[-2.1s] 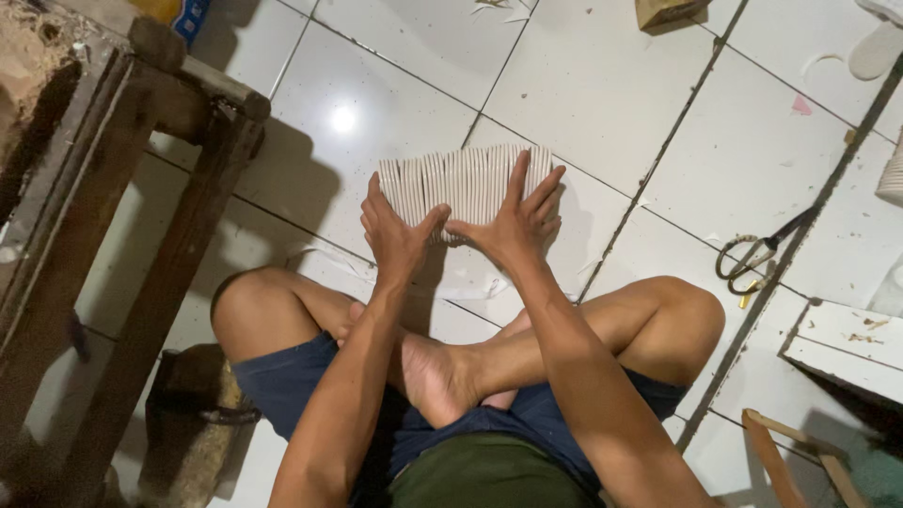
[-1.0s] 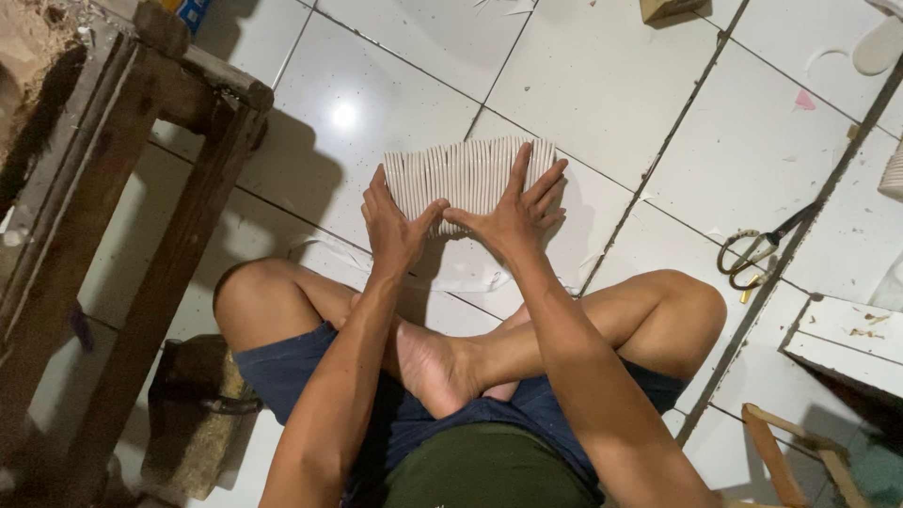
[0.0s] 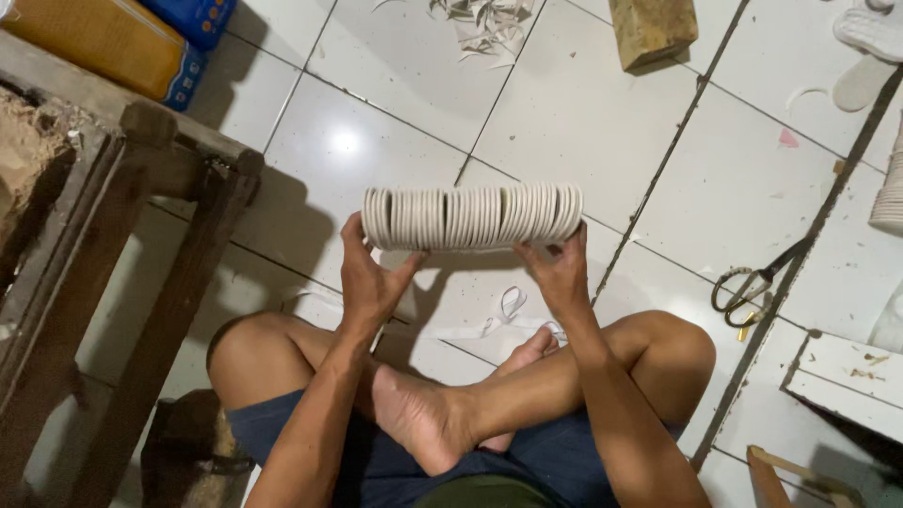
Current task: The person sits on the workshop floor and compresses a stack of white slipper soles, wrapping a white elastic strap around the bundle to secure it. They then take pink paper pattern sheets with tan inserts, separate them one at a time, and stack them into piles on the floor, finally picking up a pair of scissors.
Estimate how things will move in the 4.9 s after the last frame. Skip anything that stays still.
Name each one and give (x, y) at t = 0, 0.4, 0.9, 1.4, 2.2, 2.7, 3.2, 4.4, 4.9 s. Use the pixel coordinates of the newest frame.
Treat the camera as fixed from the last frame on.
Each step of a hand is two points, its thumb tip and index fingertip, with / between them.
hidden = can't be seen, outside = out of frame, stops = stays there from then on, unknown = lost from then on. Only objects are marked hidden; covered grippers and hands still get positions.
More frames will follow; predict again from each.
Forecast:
stack of white slipper soles: (473, 217) (463, 221) (459, 230) (462, 237) (459, 236) (452, 236) stops
left hand: (423, 251)/(364, 209) (420, 250)/(368, 209) (419, 250)/(367, 219) (424, 261)/(384, 233) (414, 270)/(373, 258) (464, 274)/(382, 228) (478, 267)/(384, 218) (482, 266)/(389, 218) (472, 258)/(386, 215)
right hand: (517, 249)/(540, 219) (503, 247)/(530, 218) (505, 227)/(528, 211) (505, 239)/(524, 225) (521, 234)/(535, 225) (500, 247)/(522, 219) (488, 247)/(514, 210) (496, 242)/(526, 208) (489, 241)/(518, 209)

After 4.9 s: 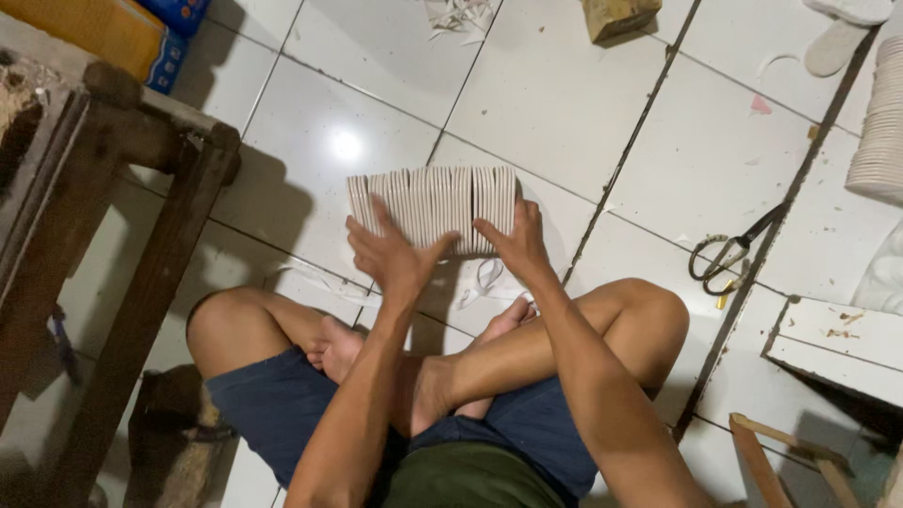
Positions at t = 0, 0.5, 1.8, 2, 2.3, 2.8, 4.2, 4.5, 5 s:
stack of white slipper soles: (432, 210) (430, 213) (433, 215) (433, 201) (437, 202) (438, 223) (456, 198) (464, 200) (460, 209)
left hand: (455, 238)/(369, 197) (408, 224)/(351, 202) (396, 222)/(366, 210) (400, 228)/(352, 193) (393, 234)/(345, 197) (397, 233)/(374, 223) (378, 211)/(366, 188) (389, 213)/(378, 193) (381, 211)/(377, 197)
right hand: (471, 221)/(499, 189) (474, 226)/(498, 196) (491, 213)/(497, 209) (491, 219)/(509, 193) (491, 226)/(515, 198) (493, 211)/(506, 204) (519, 187)/(531, 199) (513, 189)/(529, 197) (506, 199)/(543, 179)

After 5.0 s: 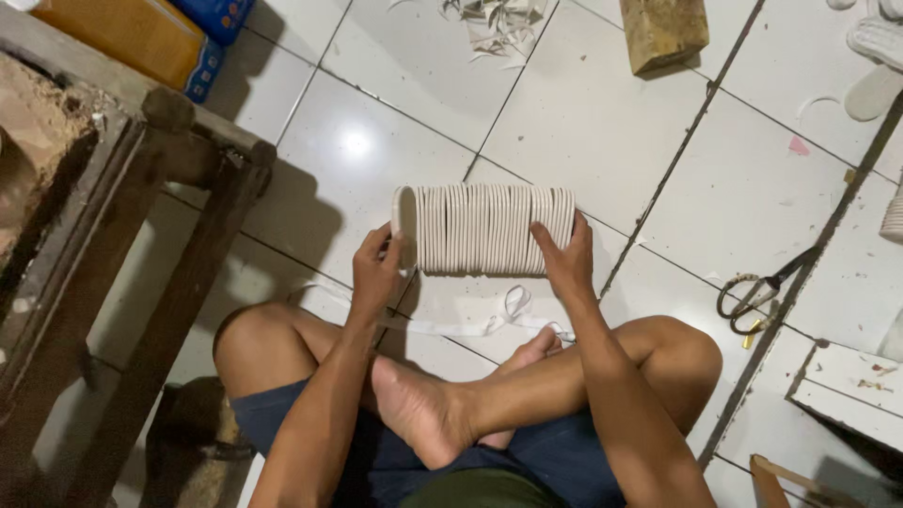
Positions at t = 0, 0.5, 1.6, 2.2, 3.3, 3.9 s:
stack of white slipper soles: (485, 229) (490, 228) (434, 260) (420, 254) (450, 245) (467, 234)
white elastic strap: (480, 327) (480, 327) (480, 327) (480, 327) (537, 262) (566, 229)
left hand: (407, 227)/(402, 212) (422, 231)/(413, 215) (415, 284)/(412, 233) (405, 277)/(402, 231) (453, 258)/(437, 206) (471, 249)/(438, 191)
right hand: (533, 222)/(570, 202) (531, 221)/(565, 207) (482, 214)/(457, 217) (472, 222)/(457, 216) (518, 215)/(519, 209) (629, 162)/(611, 188)

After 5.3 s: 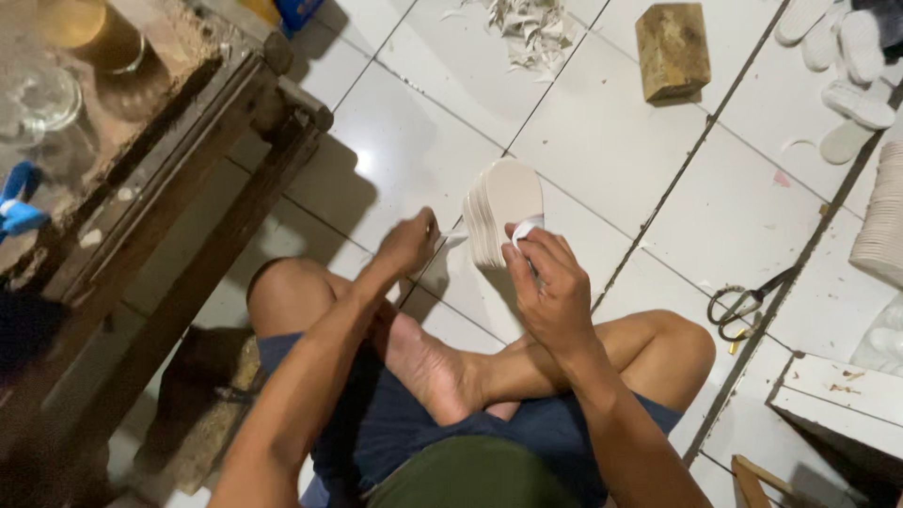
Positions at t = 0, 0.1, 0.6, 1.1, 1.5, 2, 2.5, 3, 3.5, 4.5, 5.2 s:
stack of white slipper soles: (502, 209) (502, 207) (501, 198) (512, 193) (509, 190) (502, 220) (498, 226) (493, 216) (486, 226) (514, 221) (510, 233)
white elastic strap: (522, 230) (519, 229) (519, 227) (531, 223) (539, 220) (531, 226) (501, 236) (530, 224) (516, 214) (527, 213) (523, 218)
left hand: (440, 236)/(434, 233) (433, 233)/(427, 231) (476, 233)/(456, 236) (503, 225)/(492, 221) (509, 221)/(517, 206) (496, 219)/(522, 201) (481, 188)/(542, 177) (440, 223)/(468, 163) (478, 238)/(457, 197) (491, 217)/(479, 210) (443, 234)/(472, 215)
right hand: (508, 250)/(508, 244) (506, 249)/(507, 246) (494, 245)/(501, 247) (499, 260)/(500, 249) (495, 256)/(502, 243) (506, 235)/(511, 238) (473, 296)/(479, 293) (562, 226)/(575, 240) (544, 225)/(548, 227) (535, 216)/(536, 207) (563, 238)/(561, 229)

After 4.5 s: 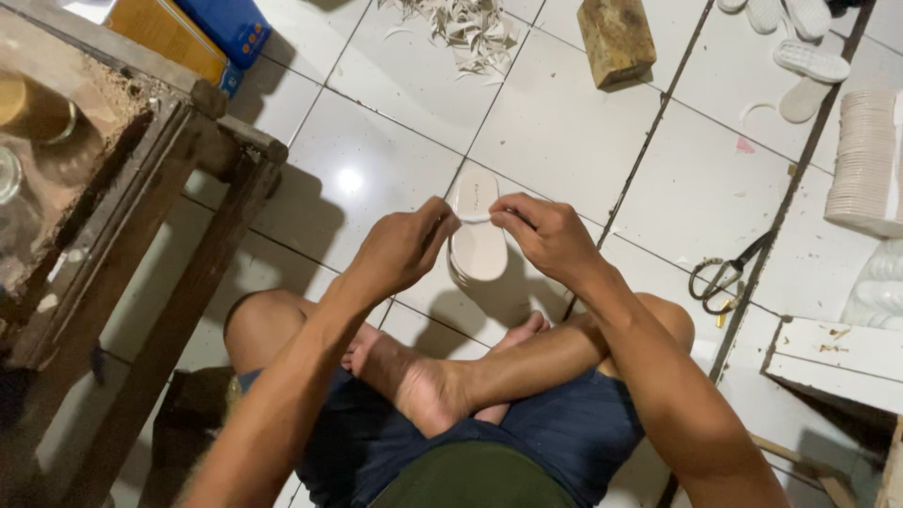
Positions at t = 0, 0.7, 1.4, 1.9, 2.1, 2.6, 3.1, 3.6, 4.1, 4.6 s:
white elastic strap: (474, 219) (480, 227) (453, 222) (442, 219) (439, 231) (448, 207) (454, 206) (465, 222) (459, 226) (471, 226)
left hand: (453, 225)/(441, 220) (413, 247)/(438, 226) (431, 235)/(446, 222) (439, 223)/(438, 236) (437, 214)/(423, 226) (437, 205)/(440, 183) (447, 207)/(457, 180) (446, 225)/(455, 194) (431, 174)/(439, 201) (425, 175)/(421, 207)
right hand: (496, 218)/(496, 210) (532, 235)/(529, 227) (462, 214)/(468, 218) (447, 245)/(446, 241) (449, 231)/(450, 213) (452, 214)/(457, 197) (451, 215)/(457, 197) (483, 218)/(479, 210) (474, 227)/(491, 228) (495, 232)/(508, 235)

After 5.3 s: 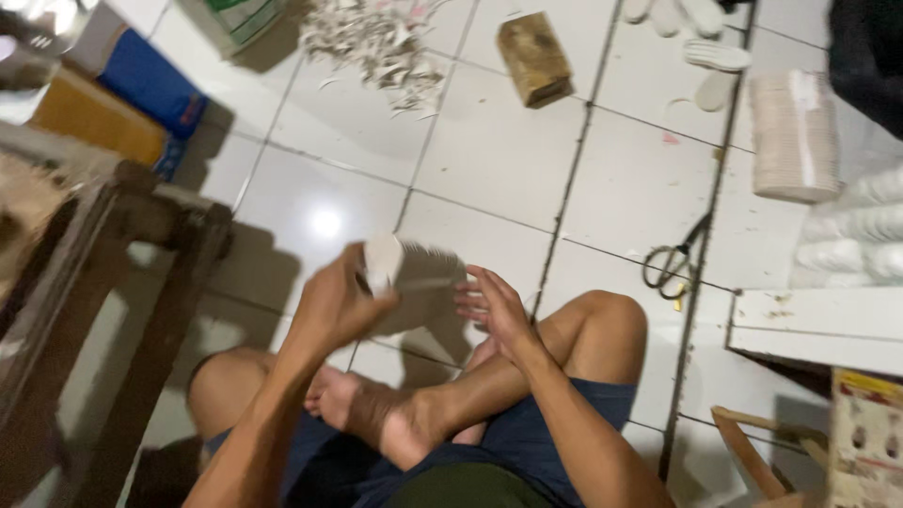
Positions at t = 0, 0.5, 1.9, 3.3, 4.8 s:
stack of white slipper soles: (412, 275) (500, 291) (811, 143) (788, 132) (775, 240)
white elastic strap: (420, 285) (517, 315) (842, 141) (809, 139) (801, 243)
left hand: (398, 298)/(375, 260) (462, 343)/(479, 269) (804, 133)/(776, 142) (770, 174)/(741, 169) (784, 246)/(748, 220)
right hand: (482, 272)/(467, 269) (577, 283)/(558, 275) (584, 346)/(588, 343) (599, 331)/(603, 329) (577, 335)/(594, 326)

